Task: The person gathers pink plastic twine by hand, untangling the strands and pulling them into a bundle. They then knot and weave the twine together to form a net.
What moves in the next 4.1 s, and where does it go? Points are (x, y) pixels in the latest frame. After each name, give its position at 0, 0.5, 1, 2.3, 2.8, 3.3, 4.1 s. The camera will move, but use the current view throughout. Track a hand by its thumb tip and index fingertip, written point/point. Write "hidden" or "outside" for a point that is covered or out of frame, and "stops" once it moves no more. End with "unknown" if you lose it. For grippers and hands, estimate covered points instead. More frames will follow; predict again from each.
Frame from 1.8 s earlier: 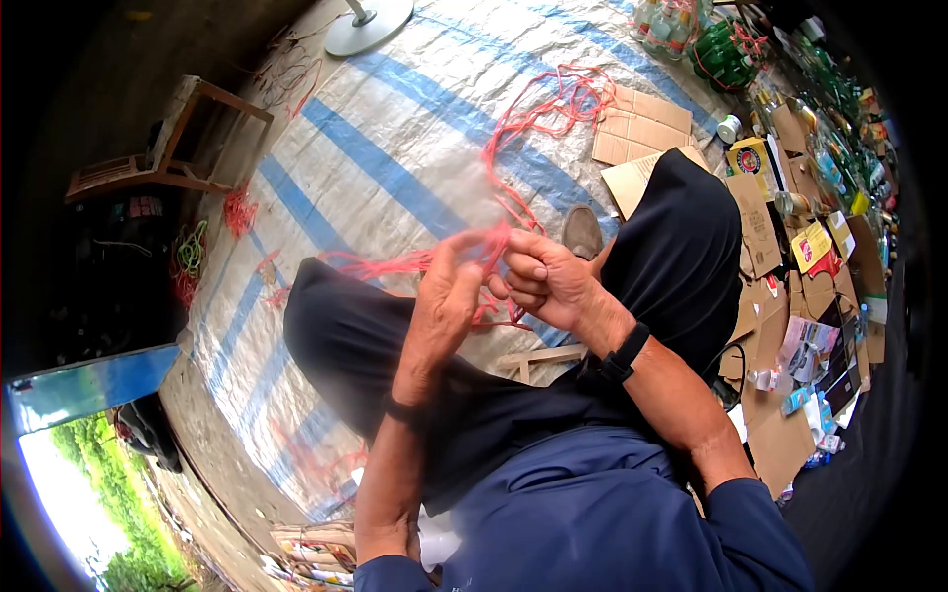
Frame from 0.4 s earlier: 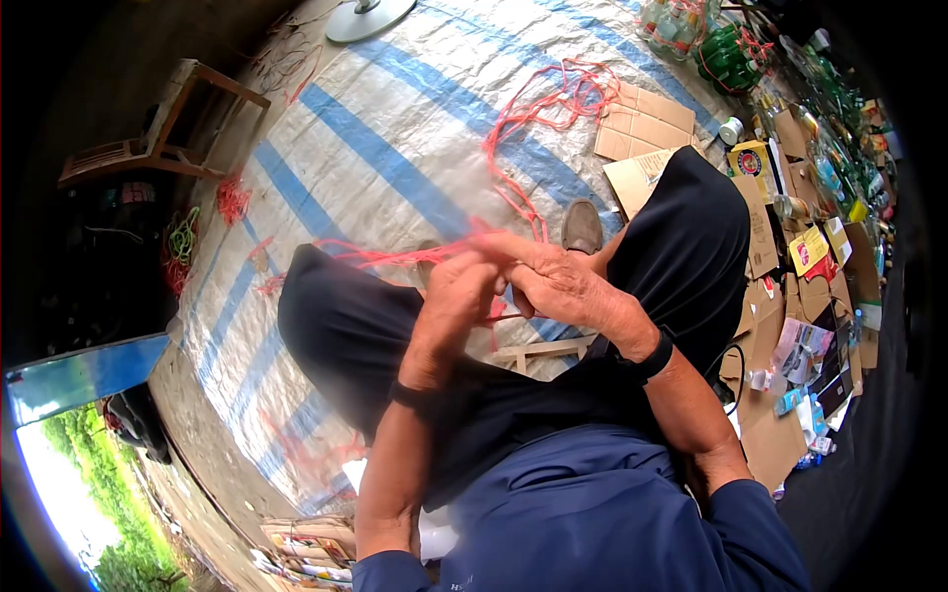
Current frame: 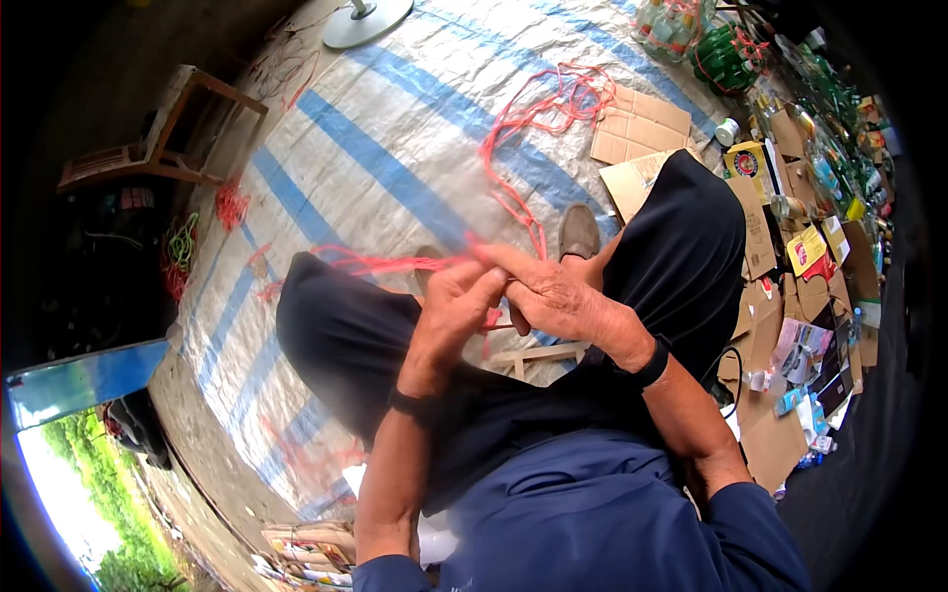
pink plastic twine strands: (471, 258) (500, 269) (499, 270) (473, 247) (465, 240) (462, 234) (472, 221)
left hand: (500, 267)/(509, 275) (489, 259)/(502, 272) (485, 262)/(493, 282) (452, 258)/(468, 266) (449, 252)/(464, 263) (443, 249)/(460, 259) (438, 245)/(454, 252)
right hand: (511, 286)/(485, 257) (520, 272)/(495, 267) (520, 265)/(512, 260) (613, 90)/(606, 98) (650, 18)/(651, 29) unknown

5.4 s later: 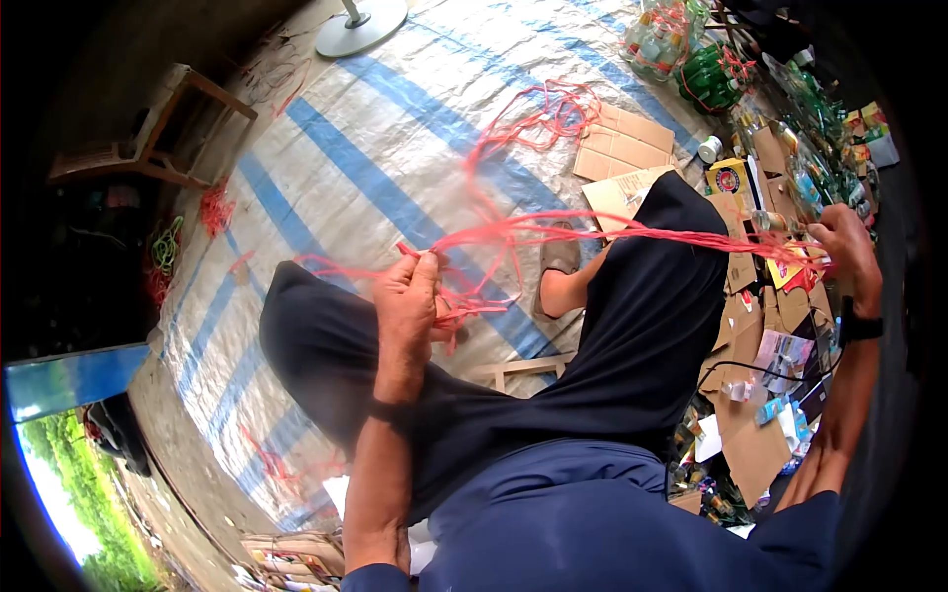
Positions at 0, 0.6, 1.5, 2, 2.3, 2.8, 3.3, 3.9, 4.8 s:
pink plastic twine strands: (474, 235) (480, 254) (462, 257) (459, 258) (461, 250) (451, 257) (460, 274) (466, 271) (461, 278)
left hand: (429, 250)/(445, 261) (476, 249)/(489, 261) (455, 238)/(470, 249) (453, 241)/(463, 251) (451, 250)/(467, 248) (446, 250)/(459, 248) (443, 259)/(461, 245) (457, 270)/(466, 254) (444, 269)/(457, 255)
right hand: (821, 218)/(831, 230) (504, 254)/(508, 248) (480, 233)/(494, 235) (473, 229)/(484, 235) (484, 221)/(489, 230) (464, 256)/(476, 266) (466, 298)/(469, 308) (464, 295)/(457, 292) (478, 255)/(475, 265)

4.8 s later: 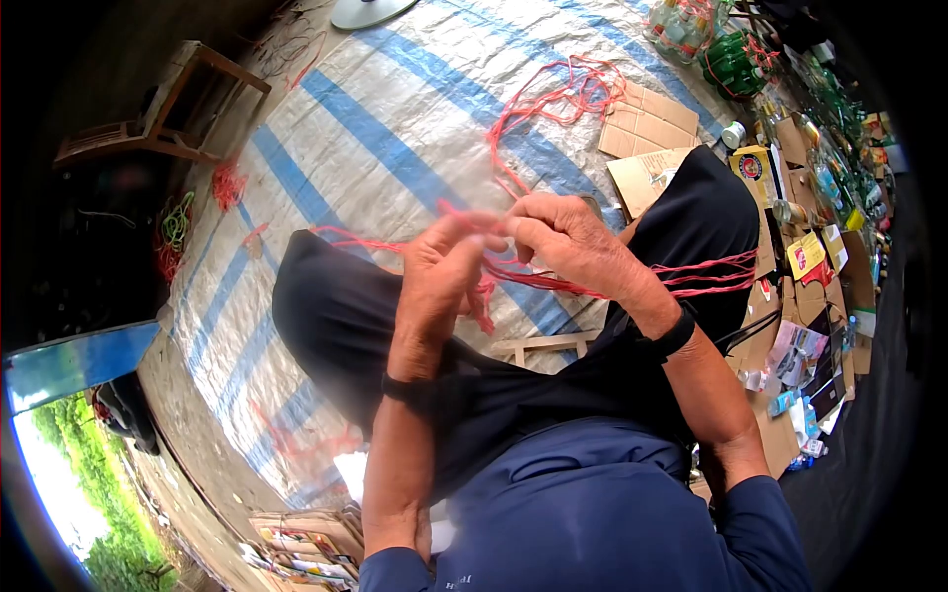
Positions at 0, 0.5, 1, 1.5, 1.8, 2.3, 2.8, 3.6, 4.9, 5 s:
pink plastic twine strands: (496, 244) (499, 246) (489, 241) (492, 231) (485, 222) (494, 230) (499, 220) (527, 184) (628, 122) (632, 125)
left hand: (478, 235)/(491, 220) (482, 238)/(492, 224) (475, 235)/(488, 225) (475, 230)/(481, 221) (471, 226)/(478, 216) (477, 237)/(486, 236) (474, 236)/(483, 235) (465, 239)/(476, 238) (459, 209)/(466, 213) (462, 200)/(469, 206)
right hand: (516, 220)/(511, 230) (515, 246)/(497, 239) (504, 254)/(491, 263) (501, 227)/(501, 236) (497, 214)/(496, 217) (519, 193)/(515, 197) (562, 118)/(559, 130) (679, 25)/(683, 36) unknown

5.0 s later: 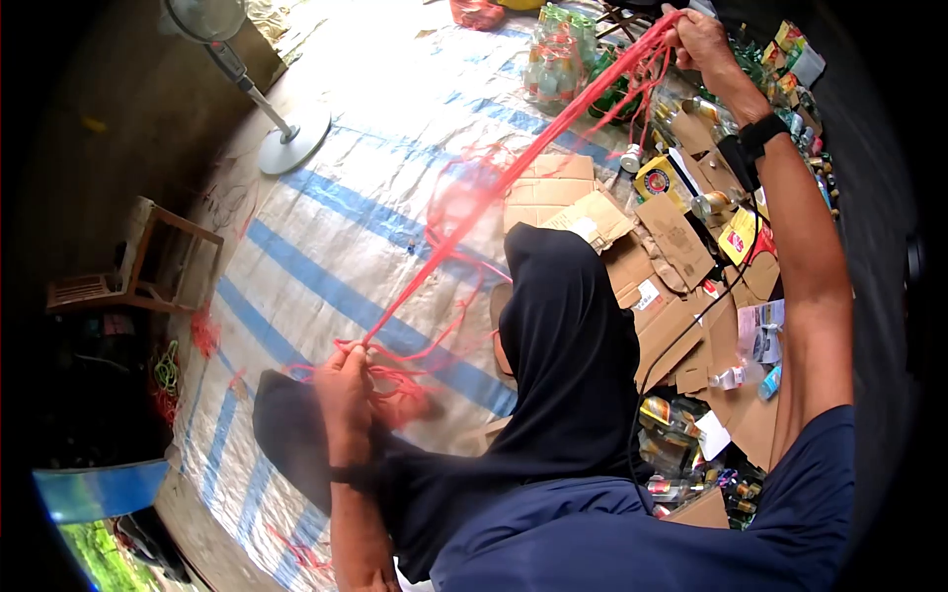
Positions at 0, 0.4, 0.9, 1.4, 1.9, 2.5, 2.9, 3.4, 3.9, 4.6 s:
pink plastic twine strands: (449, 244) (410, 248) (395, 202) (426, 195) (428, 228) (426, 236) (422, 241) (407, 243) (417, 259) (423, 273)
left hand: (358, 341)/(365, 344) (331, 285)/(341, 289) (310, 227)/(318, 233) (367, 222)/(373, 226) (420, 231)/(426, 233) (416, 240)/(422, 241) (417, 238)/(422, 238) (398, 239)/(401, 239) (388, 243)/(390, 243) (376, 243)/(379, 243)
right hand: (666, 11)/(667, 27) (652, 66)/(640, 72) (593, 36)/(585, 44) (602, 56)/(595, 48) (434, 267)/(431, 258) (425, 261)/(422, 260) (420, 261)/(420, 264) (455, 241)/(467, 252) (575, 274)/(591, 296) (664, 309)/(681, 332)

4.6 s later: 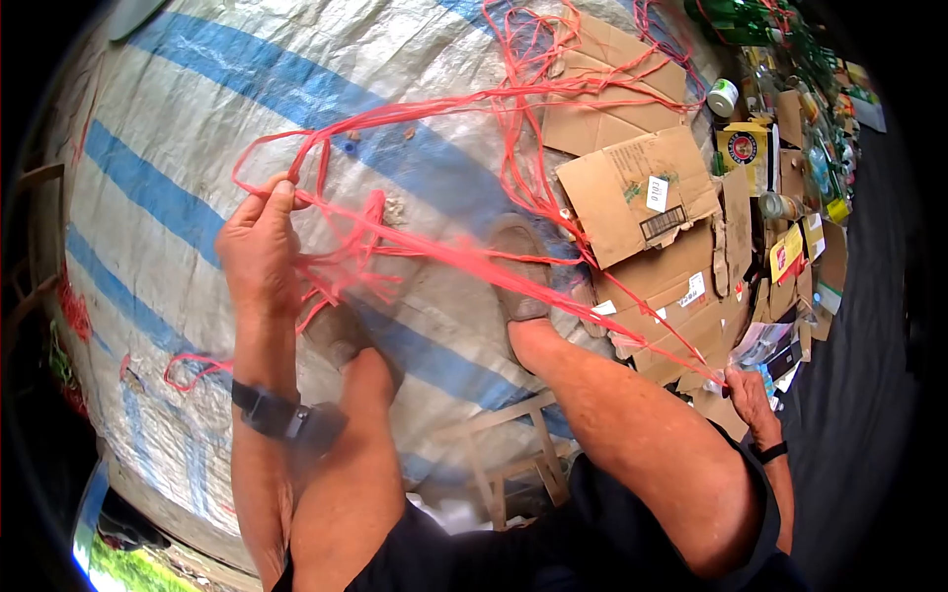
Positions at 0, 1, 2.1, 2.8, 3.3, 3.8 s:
pink plastic twine strands: (397, 238) (410, 260) (506, 262) (520, 278) (499, 260) hidden
left hand: (285, 178)/(289, 167) (281, 183)/(285, 175) (460, 258)/(473, 250) (474, 280)/(487, 275) (449, 265)/(458, 265) unknown
right hand: (732, 365)/(731, 389) (759, 400)/(754, 425) (506, 229)/(529, 223) (558, 159)/(575, 153) (511, 98)/(531, 103) unknown

